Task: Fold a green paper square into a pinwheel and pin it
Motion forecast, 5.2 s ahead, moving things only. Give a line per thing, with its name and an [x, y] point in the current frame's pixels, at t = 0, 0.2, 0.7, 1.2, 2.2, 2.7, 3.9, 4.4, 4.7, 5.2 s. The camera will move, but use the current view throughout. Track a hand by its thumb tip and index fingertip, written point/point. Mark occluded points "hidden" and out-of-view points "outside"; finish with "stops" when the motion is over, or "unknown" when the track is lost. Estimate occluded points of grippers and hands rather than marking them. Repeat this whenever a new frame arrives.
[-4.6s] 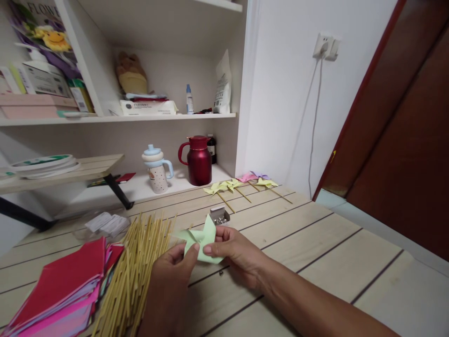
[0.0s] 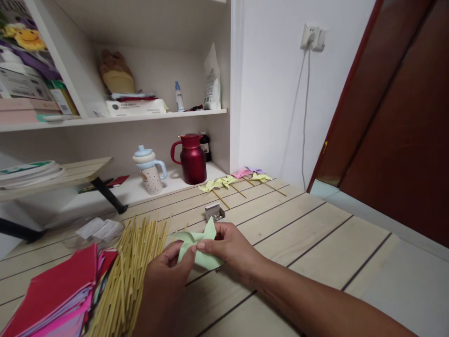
green paper pinwheel: [196, 245] [195, 243] [185, 238] [177, 234] [179, 234] [182, 235] [178, 236] [181, 237] stops
small metal thumbtack: [217, 271] [217, 271] [217, 271] [217, 271] [215, 271] [215, 269] [187, 241] stops
right hand: [196, 247]/[199, 244] [195, 243]/[195, 240] [217, 206]/[213, 213] [205, 232]/[207, 240] [216, 279]/[213, 272] [219, 273]/[214, 272] [191, 244]/[190, 246] [191, 249]/[190, 251] [192, 248]/[192, 251] [194, 248]/[193, 250]

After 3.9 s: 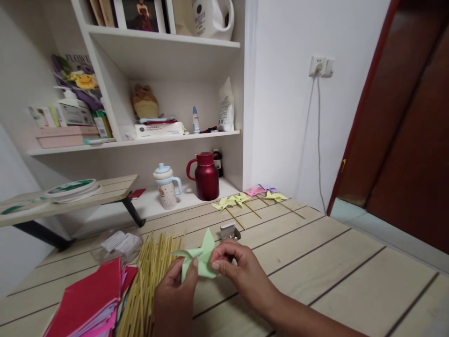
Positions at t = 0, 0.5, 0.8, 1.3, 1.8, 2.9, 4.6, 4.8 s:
green paper pinwheel: [199, 256] [202, 258] [204, 257] [205, 261] [205, 260] [212, 256] [205, 256] [205, 256]
left hand: [198, 260]/[197, 259] [202, 264]/[202, 267] [204, 266]/[203, 267] [208, 266]/[209, 267] [209, 266]/[208, 268] unknown

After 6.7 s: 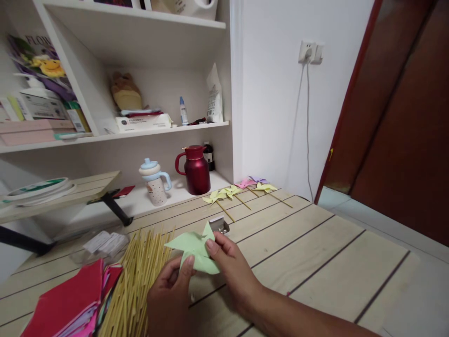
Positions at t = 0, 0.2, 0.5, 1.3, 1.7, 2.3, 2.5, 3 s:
left hand: [192, 257]/[191, 260] [193, 260]/[190, 263] [187, 261]/[184, 263] [186, 257]/[184, 260] [187, 254]/[186, 256] [186, 254]/[185, 258] [191, 255]/[189, 259] [196, 254]/[186, 242]
right hand: [207, 242]/[200, 241] [204, 246]/[203, 243] [216, 240]/[214, 233] [220, 321]/[214, 322] [210, 217]/[209, 222] [205, 242]/[204, 233] [204, 237]/[205, 225] [206, 233]/[216, 242]

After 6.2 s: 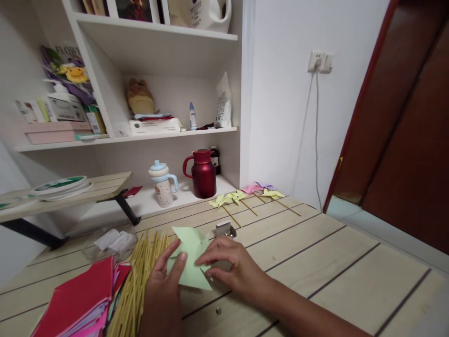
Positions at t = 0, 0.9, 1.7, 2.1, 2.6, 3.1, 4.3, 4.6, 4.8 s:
green paper pinwheel: [191, 256] [201, 253] [205, 253] [206, 257] [208, 261] [214, 248] stops
right hand: [204, 274]/[196, 266] [204, 264]/[207, 271] [206, 268]/[211, 272] [221, 235]/[221, 218] [210, 267]/[208, 258] [216, 243]/[216, 239] [218, 249]/[211, 243] [216, 248]/[213, 246] [216, 245]/[214, 249]

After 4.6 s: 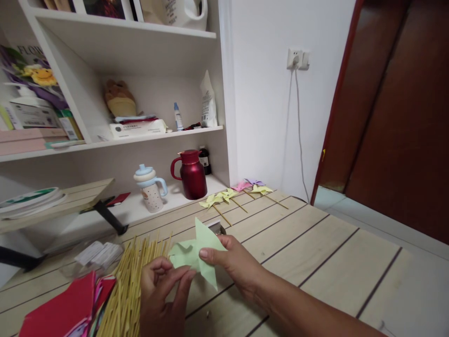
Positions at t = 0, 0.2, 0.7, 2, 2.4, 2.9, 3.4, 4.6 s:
green paper pinwheel: [199, 253] [198, 253] [192, 259] [193, 263] [174, 263] [170, 258] [171, 265] [183, 264]
left hand: [188, 273]/[190, 271] [189, 271]/[190, 271] [186, 267]/[187, 269] [193, 266]/[193, 259] [179, 262]/[180, 266] [180, 270]/[176, 271] [184, 285]/[181, 266] [187, 264]/[188, 266]
right hand: [200, 252]/[200, 250] [200, 249]/[201, 253] [196, 267]/[194, 257] [195, 260]/[195, 254] [208, 233]/[201, 235] [194, 264]/[199, 253] [191, 265]/[191, 261] [199, 258]/[199, 262]

